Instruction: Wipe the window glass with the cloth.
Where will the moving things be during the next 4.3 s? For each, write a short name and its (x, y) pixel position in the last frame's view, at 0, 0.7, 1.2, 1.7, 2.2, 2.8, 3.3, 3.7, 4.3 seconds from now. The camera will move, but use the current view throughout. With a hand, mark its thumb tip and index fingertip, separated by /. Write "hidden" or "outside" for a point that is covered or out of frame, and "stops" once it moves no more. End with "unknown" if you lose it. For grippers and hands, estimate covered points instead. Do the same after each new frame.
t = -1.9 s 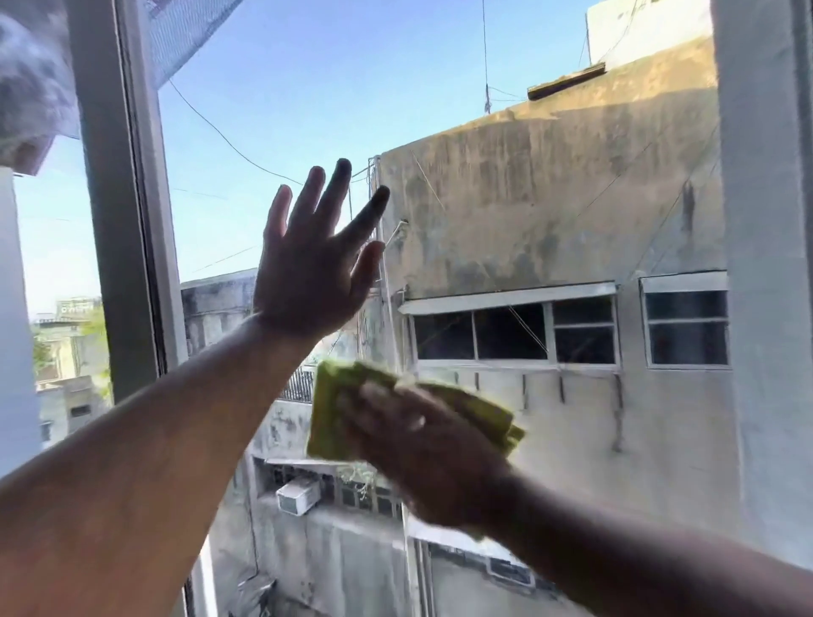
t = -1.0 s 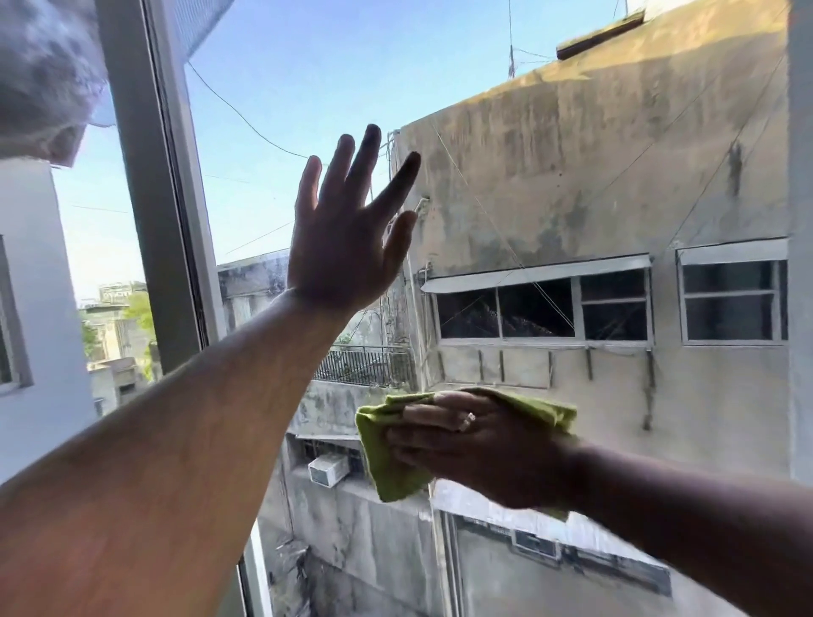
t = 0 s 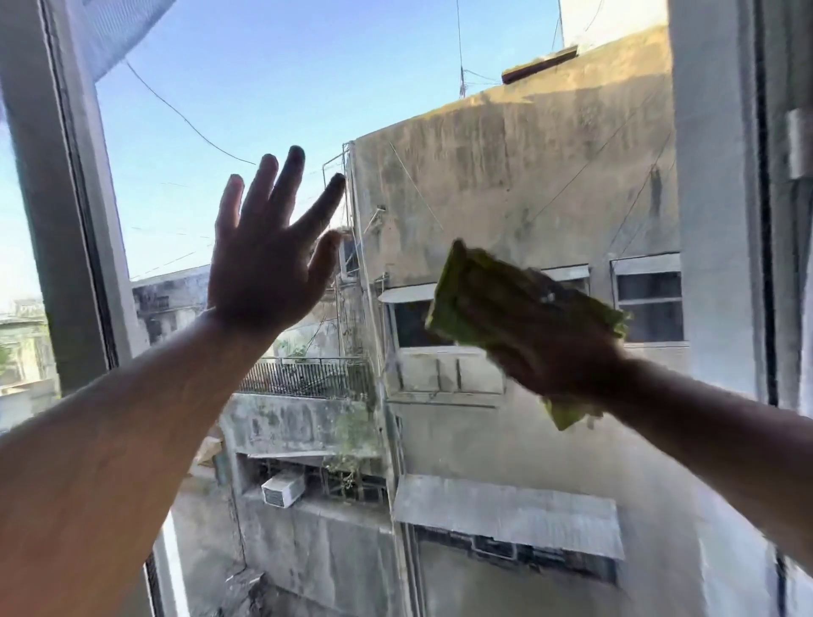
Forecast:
green cloth: (523, 324) (634, 237) (617, 223) (525, 322) (455, 451) (352, 477) (418, 418) (547, 297) (478, 423)
left hand: (334, 228)/(328, 176) (377, 208)/(364, 147) (335, 200)/(319, 141) (325, 197)/(315, 141) (322, 198)/(315, 141) (322, 199)/(314, 144) (323, 200)/(311, 141) (372, 218)/(361, 157) (370, 226)/(348, 167)
right hand: (488, 333)/(467, 284) (602, 218)/(618, 158) (582, 214)/(580, 150) (506, 340)/(460, 296) (440, 452)/(394, 445) (343, 504)/(286, 477) (403, 436)/(360, 409) (506, 296)/(509, 226) (466, 448)/(417, 417)

